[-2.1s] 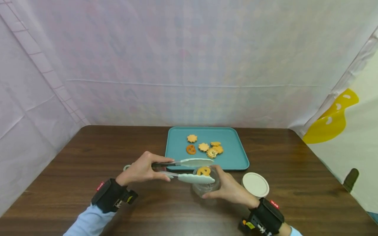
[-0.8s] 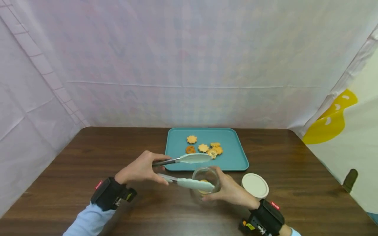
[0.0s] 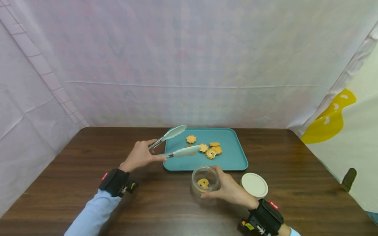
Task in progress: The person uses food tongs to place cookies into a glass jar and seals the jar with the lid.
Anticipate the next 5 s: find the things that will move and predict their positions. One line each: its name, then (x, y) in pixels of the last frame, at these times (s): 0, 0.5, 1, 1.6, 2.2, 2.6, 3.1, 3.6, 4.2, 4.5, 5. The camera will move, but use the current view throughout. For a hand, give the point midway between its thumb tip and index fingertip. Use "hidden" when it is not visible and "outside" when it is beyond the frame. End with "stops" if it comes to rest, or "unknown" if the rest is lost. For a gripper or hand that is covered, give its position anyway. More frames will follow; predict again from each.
metal tongs with mint tips: (163, 148) (164, 148) (167, 149) (167, 148) (163, 149) (164, 152) (164, 151) (161, 151) (159, 152) (162, 153) (168, 162)
brown pretzel-shaped cookie: (191, 153) (191, 153) (193, 152) (191, 147) (190, 147) (189, 147) (188, 145) (187, 144) (190, 145) (194, 148) (203, 164)
left hand: (161, 150) (163, 149) (166, 151) (165, 150) (162, 151) (164, 153) (165, 152) (162, 152) (159, 153) (160, 155) (165, 163)

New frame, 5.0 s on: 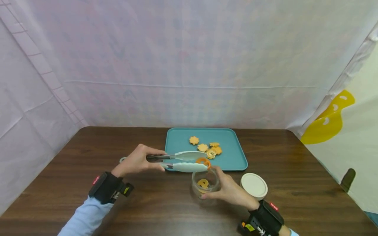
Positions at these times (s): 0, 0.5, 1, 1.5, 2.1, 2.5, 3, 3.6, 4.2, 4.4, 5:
metal tongs with mint tips: (168, 161) (169, 166) (170, 166) (168, 159) (164, 147) (166, 146) (170, 146) (168, 147) (164, 151) (164, 153) (164, 158)
brown pretzel-shaped cookie: (203, 163) (205, 172) (206, 185) stops
flower-shaped cookie: (194, 140) (194, 140) (194, 140) (194, 140) (194, 140) (194, 140) (194, 139) (192, 140) (194, 143) (196, 146) (200, 155)
left hand: (165, 162) (167, 167) (167, 168) (167, 160) (165, 147) (167, 146) (169, 147) (168, 148) (165, 153) (165, 155) (162, 159)

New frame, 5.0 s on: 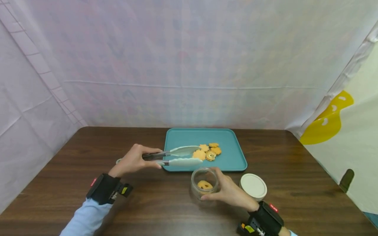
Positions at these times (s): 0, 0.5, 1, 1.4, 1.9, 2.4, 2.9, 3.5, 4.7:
metal tongs with mint tips: (163, 159) (167, 166) (169, 168) (169, 168) (169, 170) (168, 155) (167, 152) (171, 152) (172, 154)
flower-shaped cookie: (199, 155) (204, 171) (205, 174) (206, 173) (204, 184) stops
left hand: (161, 159) (164, 168) (165, 170) (165, 170) (165, 170) (166, 157) (169, 153) (173, 153) (174, 154)

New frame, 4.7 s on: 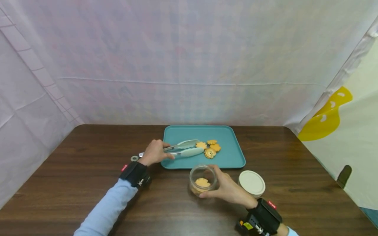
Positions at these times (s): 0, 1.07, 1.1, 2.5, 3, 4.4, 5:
metal tongs with mint tips: (171, 151) (163, 152) (163, 152) (166, 164) (167, 166) (170, 151) (180, 155)
flower-shaped cookie: (201, 146) (198, 146) (198, 146) (205, 169) (205, 173) (199, 177) (199, 177)
left hand: (172, 152) (163, 153) (163, 153) (163, 165) (163, 167) (168, 153) (181, 156)

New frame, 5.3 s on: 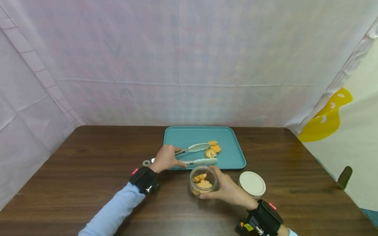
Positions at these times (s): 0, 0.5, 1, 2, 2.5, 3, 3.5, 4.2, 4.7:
metal tongs with mint tips: (182, 157) (182, 157) (182, 157) (169, 153) (166, 156) (167, 163) (168, 166) stops
round swirl cookie with dark specks: (211, 153) (211, 153) (209, 152) (201, 145) (201, 152) (203, 162) (205, 171) (204, 174) (204, 179)
left hand: (184, 158) (183, 158) (183, 159) (169, 154) (164, 157) (163, 163) (164, 167) stops

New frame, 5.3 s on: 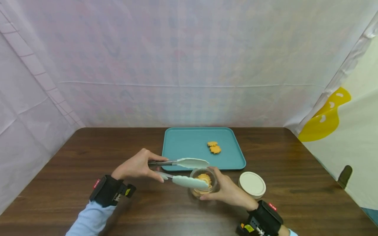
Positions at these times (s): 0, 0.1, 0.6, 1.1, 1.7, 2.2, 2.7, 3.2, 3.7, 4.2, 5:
metal tongs with mint tips: (169, 169) (170, 168) (170, 164) (171, 156) (176, 155) (179, 151) (184, 148) (185, 148) (185, 148) (184, 149) (176, 149)
left hand: (165, 169) (165, 169) (168, 164) (169, 157) (177, 155) (180, 152) (184, 148) (186, 149) (185, 149) (183, 149) (178, 150)

